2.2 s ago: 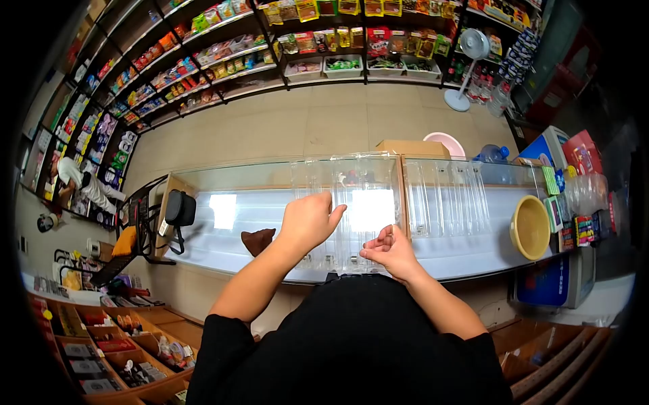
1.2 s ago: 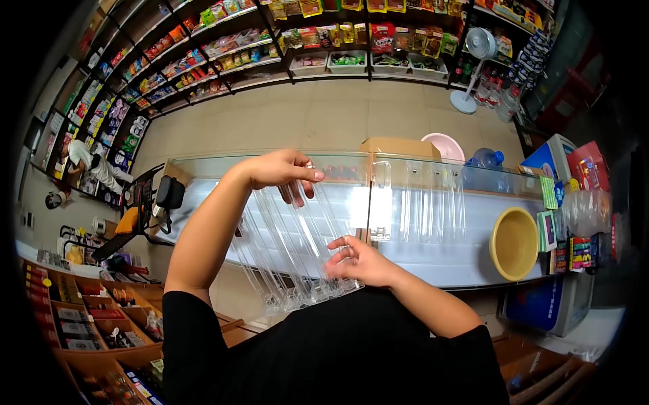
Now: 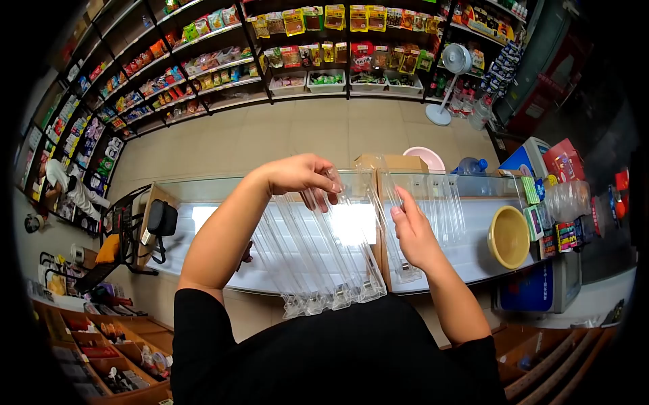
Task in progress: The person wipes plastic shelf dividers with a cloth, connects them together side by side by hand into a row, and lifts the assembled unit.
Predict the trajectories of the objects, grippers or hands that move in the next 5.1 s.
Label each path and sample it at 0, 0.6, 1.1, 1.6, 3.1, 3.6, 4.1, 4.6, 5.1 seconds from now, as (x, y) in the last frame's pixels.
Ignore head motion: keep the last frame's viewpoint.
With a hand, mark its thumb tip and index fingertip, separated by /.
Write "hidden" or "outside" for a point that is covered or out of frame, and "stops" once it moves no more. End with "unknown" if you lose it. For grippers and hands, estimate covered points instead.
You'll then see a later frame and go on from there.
row of connected clear plastic dividers: (312, 245) (325, 265) (322, 265) (321, 262) (320, 262) (327, 260) (325, 259) (320, 262) (318, 260)
clear plastic shelf divider: (396, 219) (395, 236) (387, 237) (383, 235) (375, 235) (377, 234) (380, 233) (377, 235) (373, 235)
left hand: (335, 189)/(336, 191) (345, 205)/(351, 201) (339, 204)/(343, 203) (337, 200)/(342, 199) (342, 199)/(344, 197) (339, 202)/(344, 200) (339, 203)/(347, 199) (338, 205)/(347, 200) (331, 205)/(341, 202)
right hand: (399, 211)/(403, 184) (401, 228)/(395, 195) (396, 230)/(387, 196) (392, 228)/(385, 194) (387, 286)/(389, 255) (387, 286)/(394, 258) (386, 288)/(397, 262) (386, 288)/(395, 263) (380, 286)/(388, 262)

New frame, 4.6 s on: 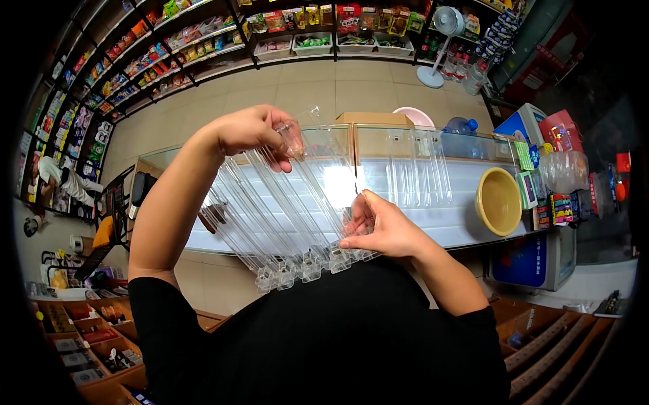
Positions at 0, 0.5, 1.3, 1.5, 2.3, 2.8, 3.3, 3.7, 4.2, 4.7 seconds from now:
row of connected clear plastic dividers: (269, 215) (268, 212) (258, 214) (257, 214) (255, 214) (259, 213) (266, 208) (279, 205) (290, 202) (284, 196)
left hand: (285, 152)/(297, 148) (280, 153)/(292, 150) (276, 151)/(276, 153) (256, 175)/(275, 152) (255, 173)/(273, 152) (262, 173)/(275, 153) (287, 153)/(293, 140) (315, 118)/(313, 130) (310, 113)/(304, 134) (303, 112)/(299, 133)
right hand: (343, 245)/(356, 218) (337, 243)/(349, 216) (340, 238)/(352, 211) (341, 238)/(351, 212) (338, 238)/(353, 212) (341, 241)/(351, 214) (340, 239)/(352, 212) (340, 239)/(351, 211) (376, 167)/(372, 165) (388, 165)/(395, 160)

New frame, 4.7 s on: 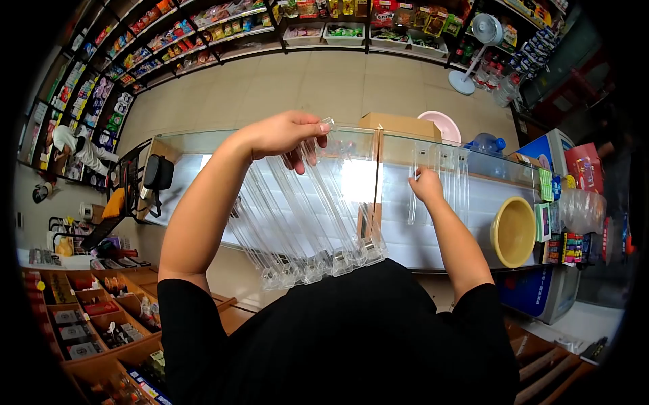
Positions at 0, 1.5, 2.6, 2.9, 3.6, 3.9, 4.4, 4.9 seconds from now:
row of connected clear plastic dividers: (298, 215) (293, 222) stops
clear plastic shelf divider: (344, 195) (343, 202) (346, 204) (343, 206) (345, 212) (345, 210) (343, 210) (340, 214)
clear plastic shelf divider: (420, 184) (400, 208) (406, 189) (399, 193) (381, 201) (381, 200) (377, 200) (373, 204)
left hand: (327, 125)/(321, 147) (329, 130)/(322, 149) (329, 132)/(313, 151) (322, 141)/(323, 154) (328, 156)/(339, 154) (326, 153)/(340, 151) (322, 155)/(330, 155) (323, 158)/(331, 159)
right hand: (410, 180)/(417, 175) (419, 191)/(411, 181) (415, 189)/(419, 174) (403, 192)/(404, 153) (398, 197)/(394, 159) (399, 196)/(391, 162) (395, 193)/(386, 160) (391, 197)/(382, 167)

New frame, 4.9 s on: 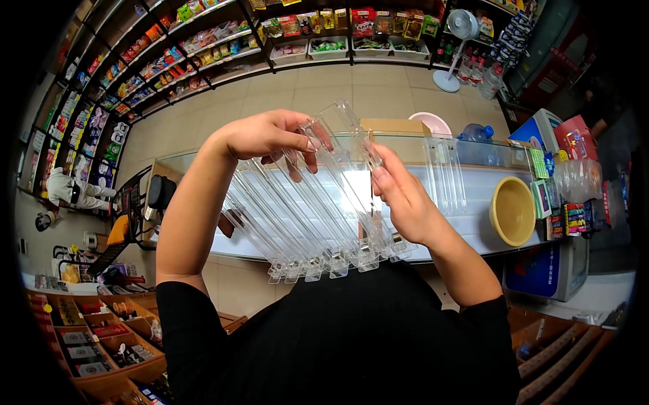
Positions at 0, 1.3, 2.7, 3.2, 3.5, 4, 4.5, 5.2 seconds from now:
row of connected clear plastic dividers: (296, 211) (294, 209) (294, 213) (299, 210) (310, 207) (350, 207) (390, 200) (401, 196)
clear plastic shelf divider: (336, 196) (334, 196) (335, 200) (339, 197) (350, 197) (385, 201) (423, 195) (420, 189)
clear plastic shelf divider: (363, 178) (363, 179) (361, 185) (364, 183) (376, 184) (405, 192) (441, 190) (439, 185)
left hand: (315, 145)/(322, 149) (320, 146)/(329, 146) (319, 152)/(324, 151) (327, 148)/(333, 148) (343, 147)/(347, 148) (375, 151)/(386, 150) (432, 140)/(435, 138) (428, 133)/(420, 147)
right hand: (378, 170)/(368, 149) (353, 216)/(367, 161) (369, 248)/(382, 217) (372, 246)/(388, 220) (378, 249)/(393, 221) (395, 251)/(410, 228) (427, 247)/(437, 225) (441, 226)/(432, 208)

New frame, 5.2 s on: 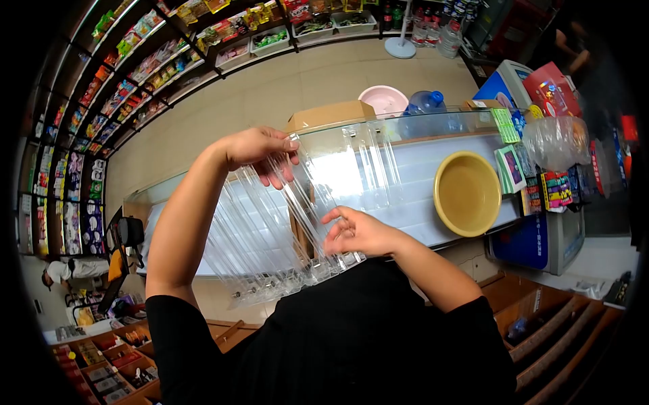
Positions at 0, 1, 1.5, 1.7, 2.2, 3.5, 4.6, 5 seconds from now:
row of connected clear plastic dividers: (272, 225) (266, 226) (262, 226) (259, 224) (263, 218) (261, 219) (257, 224) (256, 225)
clear plastic shelf divider: (297, 211) (282, 211) (280, 210) (278, 208) (278, 203) (276, 206) (273, 210) (273, 211)
clear plastic shelf divider: (321, 200) (308, 198) (307, 198) (305, 196) (307, 191) (301, 196) (297, 201) (297, 201)
clear plastic shelf divider: (361, 169) (360, 170) (340, 162) (332, 148) (350, 180) (323, 182) stops
left hand: (295, 144)/(294, 160) (278, 150)/(279, 165) (276, 146)/(278, 162) (275, 143)/(273, 160) (276, 136)/(280, 154) (265, 148)/(282, 145) stops
right hand: (326, 250)/(325, 224) (351, 161)/(354, 163) (350, 149)/(352, 150) (362, 151)/(357, 145) (359, 179)/(363, 169) (332, 178)/(338, 169) (339, 216)/(339, 192) (342, 224)/(340, 202)

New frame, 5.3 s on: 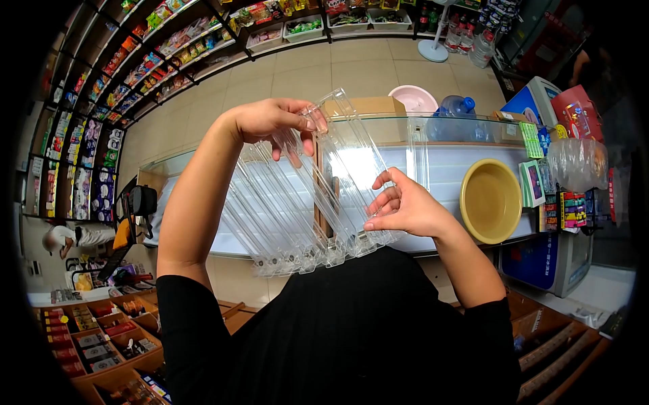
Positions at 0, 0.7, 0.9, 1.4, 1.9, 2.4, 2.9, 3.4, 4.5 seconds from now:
clear plastic shelf divider: (419, 161) (419, 161) (419, 161) (419, 161) (419, 161) (417, 162) (400, 142) (392, 153) (396, 156)
right hand: (369, 228)/(376, 190) (367, 225)/(377, 196) (366, 224)/(377, 195) (365, 226)/(374, 196) (381, 197)/(371, 173) (413, 155)/(408, 156) (411, 151)/(409, 146) (399, 151)/(392, 141) (403, 151)/(389, 141)

